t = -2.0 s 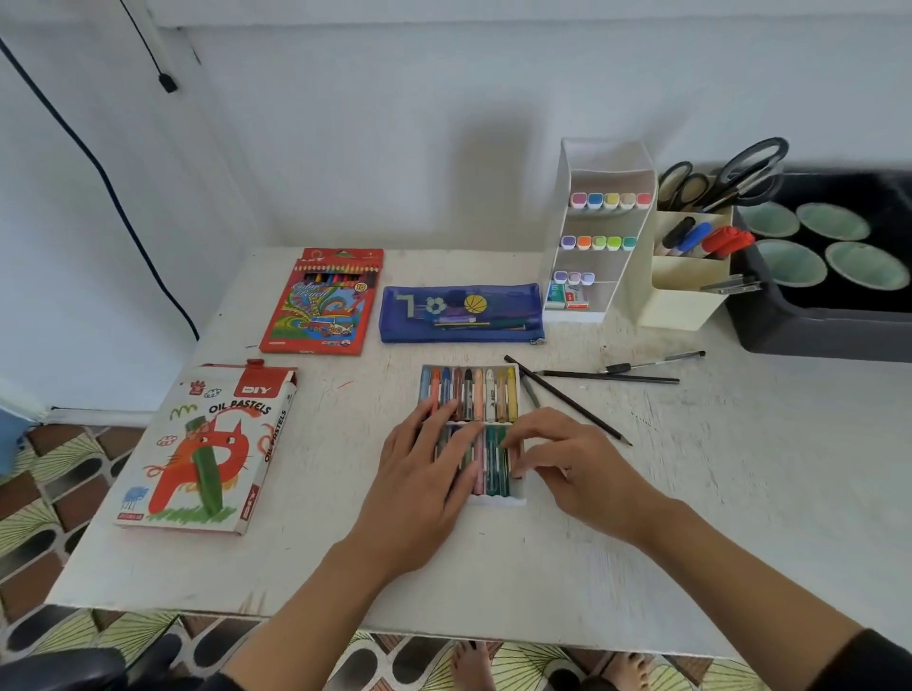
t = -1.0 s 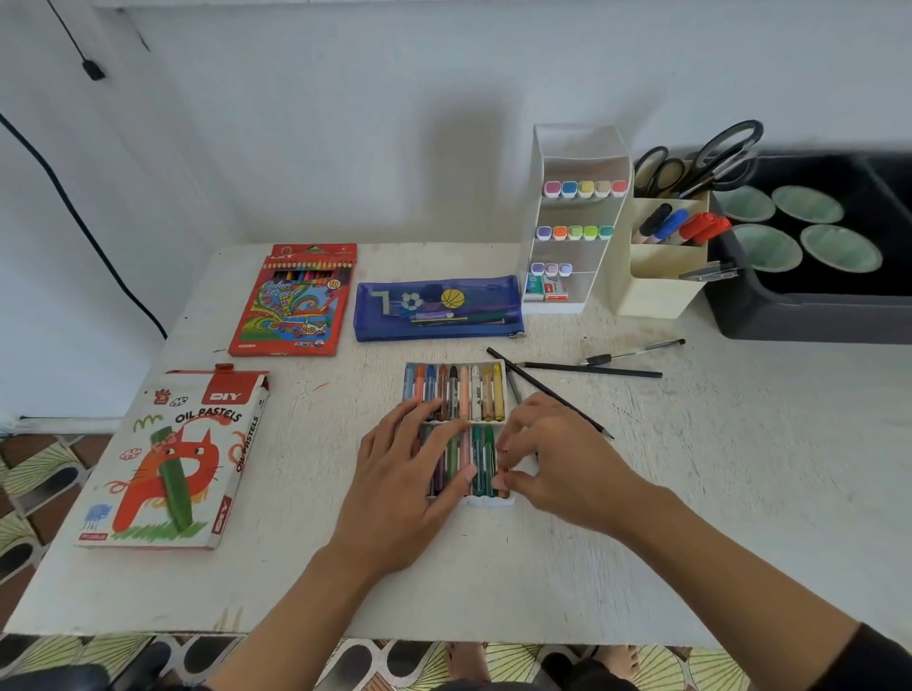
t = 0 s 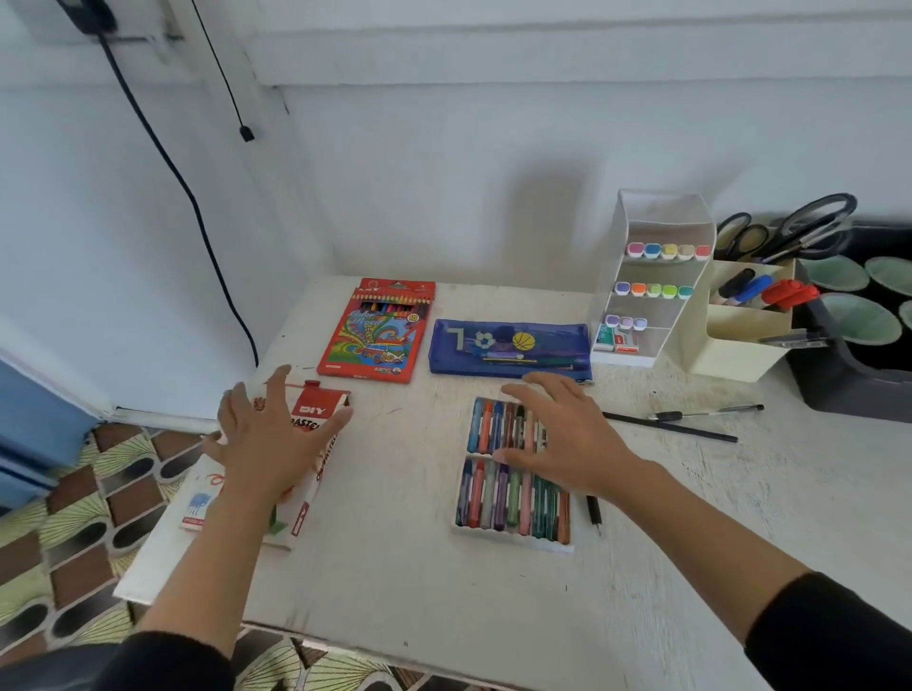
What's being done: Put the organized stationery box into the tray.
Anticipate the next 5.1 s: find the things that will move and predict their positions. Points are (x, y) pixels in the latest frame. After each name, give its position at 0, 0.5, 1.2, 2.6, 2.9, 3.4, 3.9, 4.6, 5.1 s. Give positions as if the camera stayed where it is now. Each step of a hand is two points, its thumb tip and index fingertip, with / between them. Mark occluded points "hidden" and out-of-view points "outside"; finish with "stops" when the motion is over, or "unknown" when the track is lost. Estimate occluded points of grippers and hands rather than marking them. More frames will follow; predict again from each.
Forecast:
white tray of oil pastels: (516, 470) (522, 480) (583, 464) (534, 452) (532, 445) (530, 442) (532, 428) (541, 429) (544, 440)
white and red oil pastels box: (271, 467) (345, 508) (404, 497) (405, 483) (405, 482) (410, 469) (406, 463) (409, 462) (424, 472)
left hand: (345, 408)/(285, 370) (419, 543)/(403, 407) (462, 564)/(485, 425) (474, 532)/(469, 443) (470, 518)/(463, 412) (467, 507)/(467, 397) (453, 509)/(460, 387) (464, 512)/(473, 397) (477, 521)/(490, 404)
right hand: (493, 449)/(501, 384) (502, 453)/(547, 414) (602, 418)/(633, 407) (559, 406)/(567, 406) (559, 408)/(557, 415) (559, 434)/(538, 413) (563, 421)/(543, 397) (568, 423)/(558, 387) (571, 438)/(558, 405)

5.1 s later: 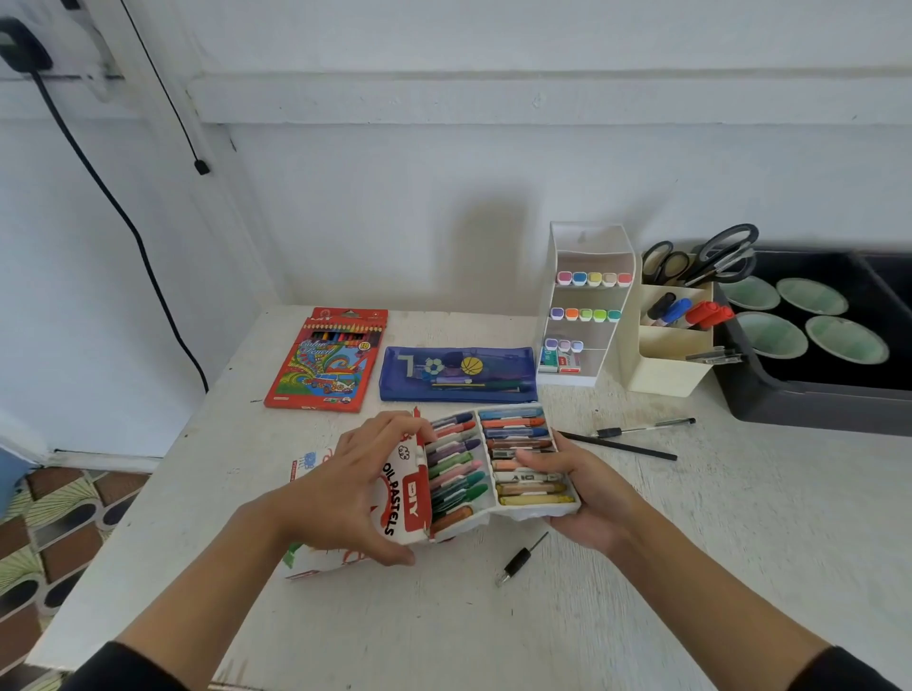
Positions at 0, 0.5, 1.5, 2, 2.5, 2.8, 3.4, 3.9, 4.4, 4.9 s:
white tray of oil pastels: (489, 464) (492, 470) (483, 491) (460, 490) (430, 493) (434, 494) hidden hidden hidden hidden
white and red oil pastels box: (363, 504) (362, 500) (351, 509) (351, 505) (347, 503) (351, 504) (353, 505) (360, 493) (365, 496) (368, 481)
left hand: (422, 551)/(435, 431) (407, 553)/(428, 425) (422, 562)/(423, 478) (426, 557)/(421, 475) (428, 550)/(420, 467) (430, 549)/(427, 456) (426, 551)/(426, 449) (413, 535)/(407, 422) (413, 536)/(402, 418) (417, 509)/(402, 403)
right hand: (512, 461)/(502, 429) (517, 470)/(506, 441) (496, 483)/(522, 444) (470, 476)/(521, 415) (466, 477)/(474, 433) (457, 519)/(446, 458) (421, 506)/(409, 487) (412, 503)/(405, 478) (413, 543)/(402, 514) (428, 504)/(420, 480)

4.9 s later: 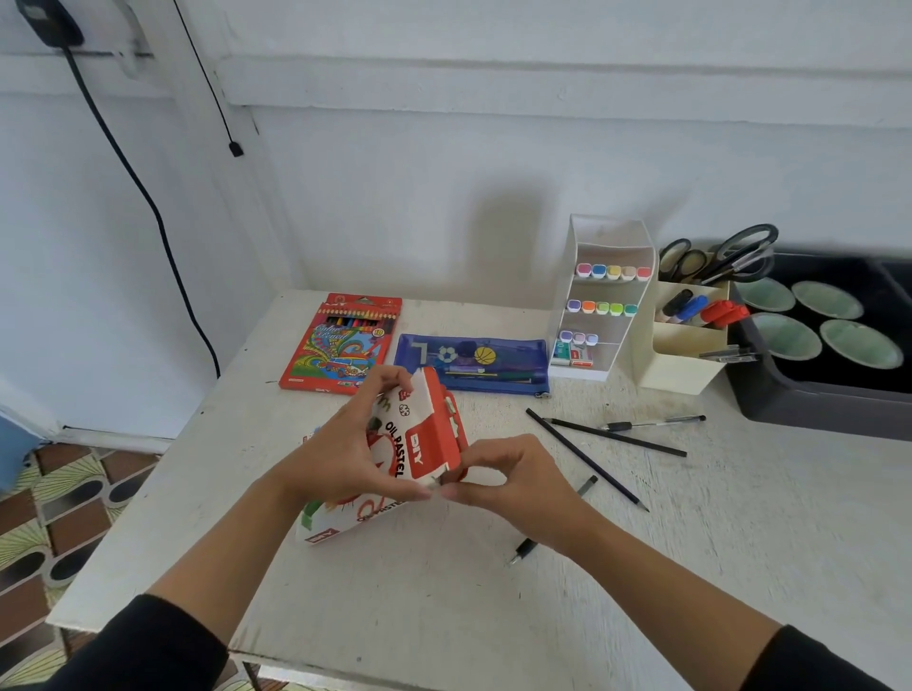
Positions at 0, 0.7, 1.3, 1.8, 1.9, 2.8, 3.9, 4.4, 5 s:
white and red oil pastels box: (388, 459) (448, 402) (447, 404) (448, 403) (448, 404) (404, 467) (333, 487) stops
clear pen with black grip: (556, 519) (556, 519) (556, 519) (556, 519) (556, 519) (556, 519) (556, 519) (692, 489) outside
clear pen with black grip: (654, 423) (654, 423) (654, 423) (654, 423) (654, 423) (654, 423) (654, 423) (651, 426) (814, 348)
left hand: (432, 490)/(419, 386) (427, 361)/(415, 336) (425, 355)/(430, 347) (442, 355)/(442, 350) (434, 354)/(425, 337) (399, 393)/(387, 372) (528, 454)/(525, 456) (597, 478)/(590, 469) (708, 301)/(714, 300)
right hand: (442, 484)/(435, 462) (482, 344)/(481, 328) (486, 341)/(481, 338) (481, 338)/(481, 336) (483, 336)/(486, 339) (447, 388)/(458, 392) (573, 383)/(570, 387) (673, 424)/(650, 419) (791, 353)/(773, 349)

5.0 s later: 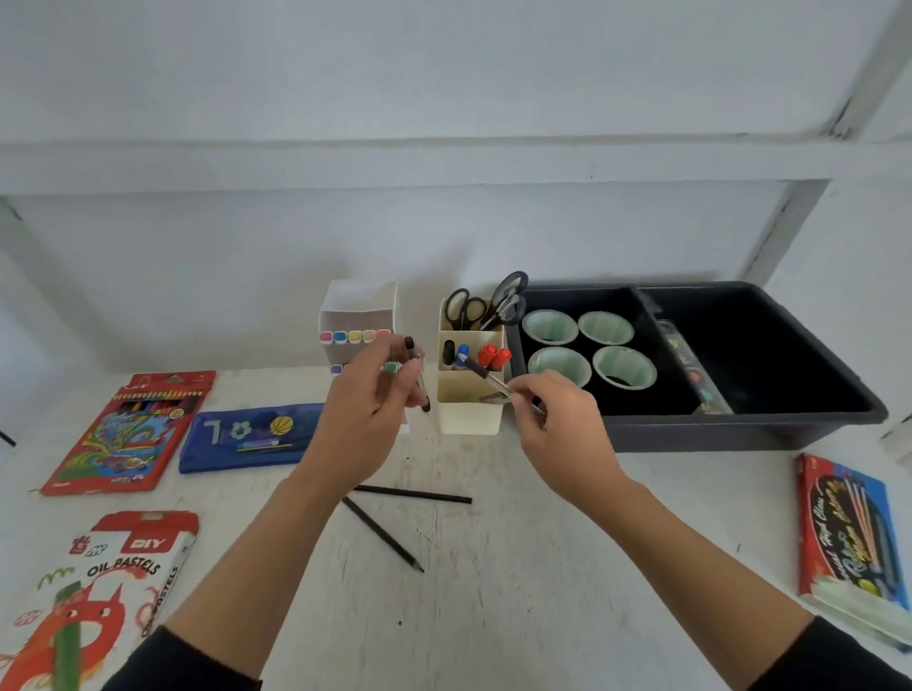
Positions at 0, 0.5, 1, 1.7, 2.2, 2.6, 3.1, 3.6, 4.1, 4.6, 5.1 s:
clear pen with black grip: (418, 376) (453, 384) (462, 391) (453, 393) (456, 392) (460, 390) hidden hidden hidden hidden hidden
clear pen with black grip: (510, 395) (495, 367) (490, 386) (486, 384) (484, 381) (488, 388) hidden hidden hidden hidden hidden
black pencil: (373, 527) (373, 527) (373, 527) (373, 527) (373, 527) (373, 527) (373, 527) (378, 525) (342, 525) (132, 466) (122, 393)
black pencil: (406, 493) (406, 493) (406, 493) (406, 493) (406, 493) (406, 493) (406, 493) (411, 488) (379, 472) (284, 445) (221, 373)
left hand: (412, 362)/(423, 359) (452, 393)/(460, 383) (457, 400)/(459, 385) (457, 398)/(466, 378) (463, 401)/(467, 382) (465, 401)/(477, 370) (399, 425)/(408, 383) (370, 498)/(384, 483) (320, 522)/(329, 511) (118, 486)/(121, 477) (111, 405)/(108, 414)
right hand: (518, 395)/(507, 393) (491, 382)/(482, 382) (493, 409)/(467, 382) (470, 400)/(487, 389) (478, 396)/(478, 381) (488, 401)/(475, 389) (457, 444)/(457, 446) (429, 487)/(421, 469) (393, 489)/(385, 488) (257, 463)/(262, 471) (151, 380)/(156, 402)

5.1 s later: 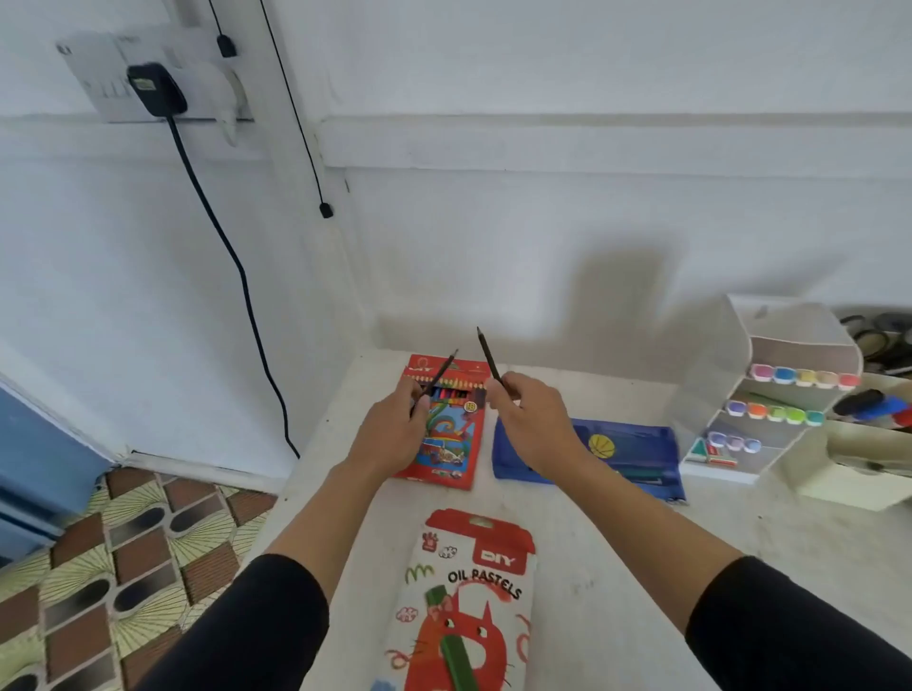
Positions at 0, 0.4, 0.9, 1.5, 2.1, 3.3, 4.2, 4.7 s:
red colored pencil box: (445, 420) (445, 420) (445, 420) (445, 420) (445, 420) (412, 440) (414, 443) (405, 411)
black pencil: (433, 380) (404, 385) (396, 329) (400, 343) (414, 353) hidden hidden hidden
black pencil: (493, 366) (467, 357) (487, 339) (480, 354) (447, 357) hidden hidden hidden
left hand: (429, 393)/(421, 400) (394, 404)/(388, 419) (399, 330)/(405, 336) (402, 340)/(404, 356) (423, 345)/(416, 330) (421, 393)/(413, 378) (405, 404)/(383, 386) (378, 365)/(377, 362)
right hand: (491, 379)/(492, 402) (463, 363)/(470, 384) (487, 329)/(481, 338) (478, 345)/(482, 344) (432, 373)/(452, 346) (433, 408)/(438, 381) (435, 406)/(457, 377) (423, 363)/(441, 339)

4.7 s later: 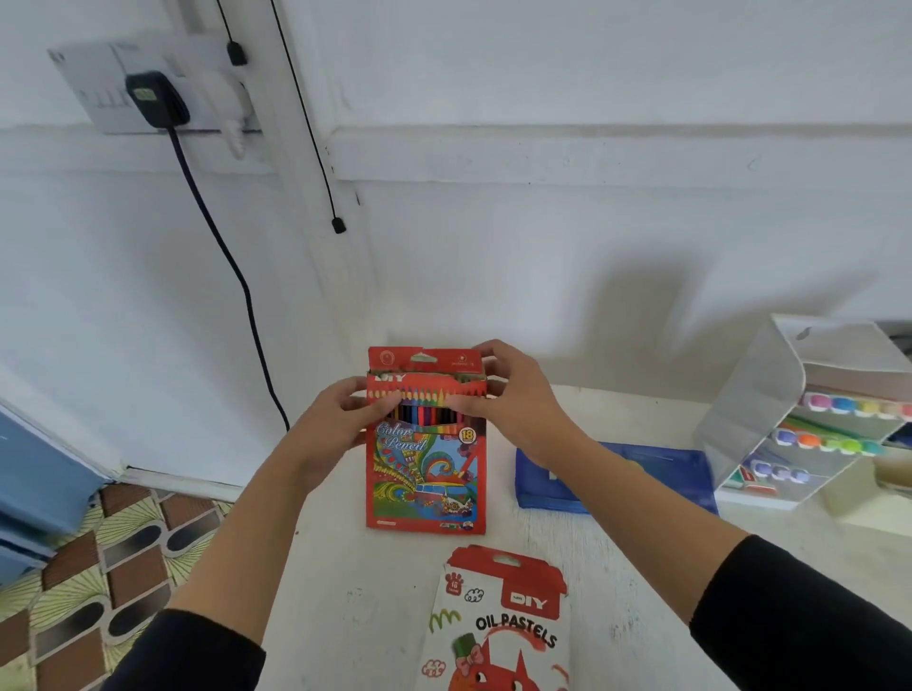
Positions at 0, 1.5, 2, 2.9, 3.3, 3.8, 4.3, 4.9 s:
red colored pencil box: (426, 443) outside outside stops
left hand: (397, 393)/(393, 388) outside outside outside outside outside outside outside
right hand: (446, 391)/(463, 364) outside outside outside outside outside outside outside

